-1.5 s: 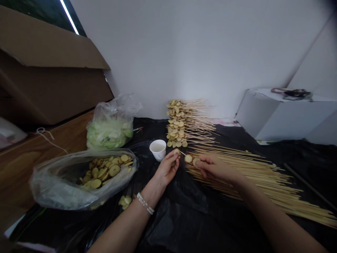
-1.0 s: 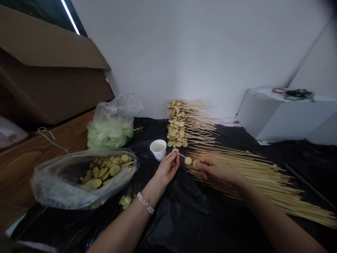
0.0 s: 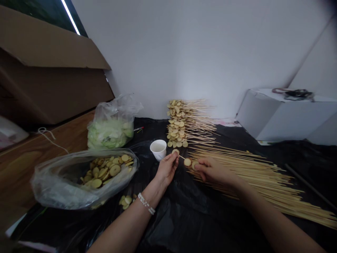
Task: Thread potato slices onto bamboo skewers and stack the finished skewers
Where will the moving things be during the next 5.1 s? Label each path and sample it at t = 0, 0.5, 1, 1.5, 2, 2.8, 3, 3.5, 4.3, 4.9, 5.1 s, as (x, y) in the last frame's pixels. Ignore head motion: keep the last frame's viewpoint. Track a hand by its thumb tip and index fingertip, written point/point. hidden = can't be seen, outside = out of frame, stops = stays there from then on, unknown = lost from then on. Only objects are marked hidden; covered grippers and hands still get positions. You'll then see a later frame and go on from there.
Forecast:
right hand: (193, 166)/(201, 176) (192, 166)/(199, 177) (193, 166)/(201, 175) (193, 165)/(201, 175) (194, 166)/(201, 176) (193, 166)/(200, 175) (193, 167)/(199, 175) (192, 165)/(199, 173) (191, 166)/(197, 175) (191, 165)/(196, 173) (192, 165)/(193, 172)

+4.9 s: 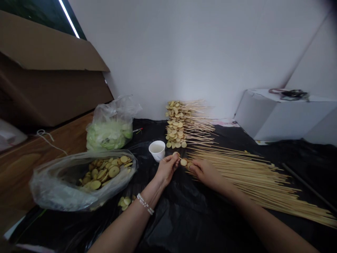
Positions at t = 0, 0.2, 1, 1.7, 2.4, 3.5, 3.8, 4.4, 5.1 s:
bamboo skewer with potato slices: (190, 166) (190, 166) (190, 166) (185, 157) (229, 121) (185, 124) (189, 123) hidden hidden
round potato slice: (176, 155) (176, 155) (177, 156) (170, 150) (223, 104) hidden hidden hidden hidden
left hand: (179, 155)/(179, 157) (180, 155)/(179, 157) (181, 156)/(180, 157) (180, 154)/(179, 155) (204, 200)/(209, 192) (204, 201)/(208, 191) (203, 200)/(208, 190) (204, 198)/(209, 189) (204, 192)/(206, 187)
right hand: (190, 166)/(195, 174) (191, 166)/(192, 172) (190, 166)/(195, 174) (196, 165)/(195, 164) (228, 132)/(230, 132) (189, 124)/(187, 125) (200, 124)/(197, 124) (264, 140)/(262, 137) (213, 150)/(212, 152)

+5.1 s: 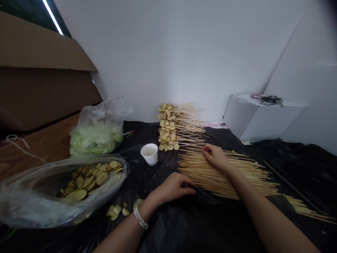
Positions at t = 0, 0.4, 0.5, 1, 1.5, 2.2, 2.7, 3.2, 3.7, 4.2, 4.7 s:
bamboo skewer: hidden hidden hidden hidden hidden (211, 151) (211, 151) (202, 147) (194, 157) (191, 158) (191, 159)
round potato slice: hidden hidden hidden hidden hidden hidden hidden (170, 166) (170, 161) (172, 160) (172, 157)
left hand: (196, 194)/(198, 188) (193, 177)/(194, 177) (190, 171)/(191, 172) (183, 164)/(187, 167) (182, 162)/(185, 166) (183, 163)/(186, 166) (181, 162)/(184, 164) (172, 175)/(178, 153) (177, 163)/(176, 151) (175, 160)/(175, 151) (173, 158)/(173, 156)
right hand: (204, 152)/(203, 153) (204, 153)/(202, 156) (203, 153)/(202, 157) (204, 154)/(202, 156) (204, 153)/(203, 156) (207, 155)/(205, 156) (205, 154)/(204, 156) (199, 152)/(195, 152) (191, 160)/(185, 155) stops

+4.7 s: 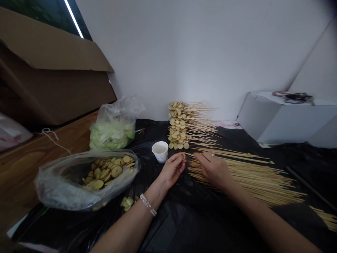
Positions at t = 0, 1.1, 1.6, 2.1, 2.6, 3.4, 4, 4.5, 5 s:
right hand: (200, 161)/(194, 155) (200, 162)/(194, 159) (200, 163)/(195, 161) (199, 164)/(194, 163) (200, 164)/(196, 164) (195, 163)/(194, 162) (197, 163)/(197, 167) stops

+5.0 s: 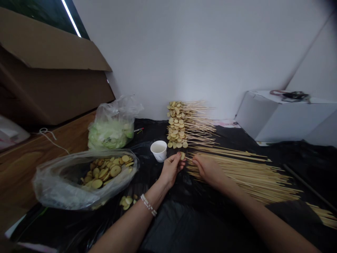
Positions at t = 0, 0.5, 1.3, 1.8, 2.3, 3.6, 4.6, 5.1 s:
bamboo skewer: (200, 162) (200, 163) (200, 162) (200, 161) (199, 162) (198, 164) (192, 162) (191, 163)
left hand: (182, 153)/(184, 157) (183, 155)/(183, 156) (185, 156)/(184, 157) (184, 156)/(184, 157) (185, 157)/(184, 157) (188, 158)/(187, 158) (184, 154)/(185, 156) (186, 156)/(188, 160)

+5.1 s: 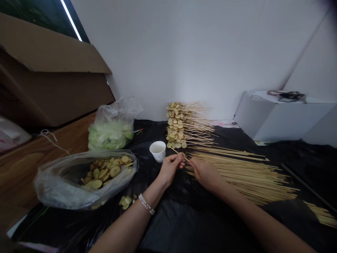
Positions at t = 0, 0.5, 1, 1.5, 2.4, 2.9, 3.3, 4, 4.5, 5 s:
bamboo skewer: (190, 162) (189, 162) (192, 160) (191, 161) (191, 162) (192, 162) (197, 157) (194, 154) (198, 154) (201, 160)
round potato slice: (182, 156) (184, 159) (187, 156) (187, 157) (186, 158) (187, 158) (190, 151) (188, 161) (191, 152) (197, 158)
small handful of potato slices: hidden hidden hidden hidden hidden (151, 159) (178, 166) (175, 166) (175, 161) (173, 162)
left hand: (184, 155)/(186, 159) (189, 159)/(190, 163) (189, 159)/(187, 154) (134, 156)/(135, 156) (127, 161)/(125, 161) (156, 153)/(156, 155) (182, 160)/(185, 162) (180, 154)/(182, 161) (178, 155)/(175, 156) (176, 155)/(175, 155)
right hand: (191, 164)/(191, 168) (191, 164)/(190, 168) (193, 162)/(191, 164) (192, 163)/(192, 166) (191, 163)/(192, 166) (192, 162)/(192, 167) (193, 156)/(192, 161) (190, 158)/(193, 164) (194, 156)/(197, 162) (201, 161)/(204, 167)

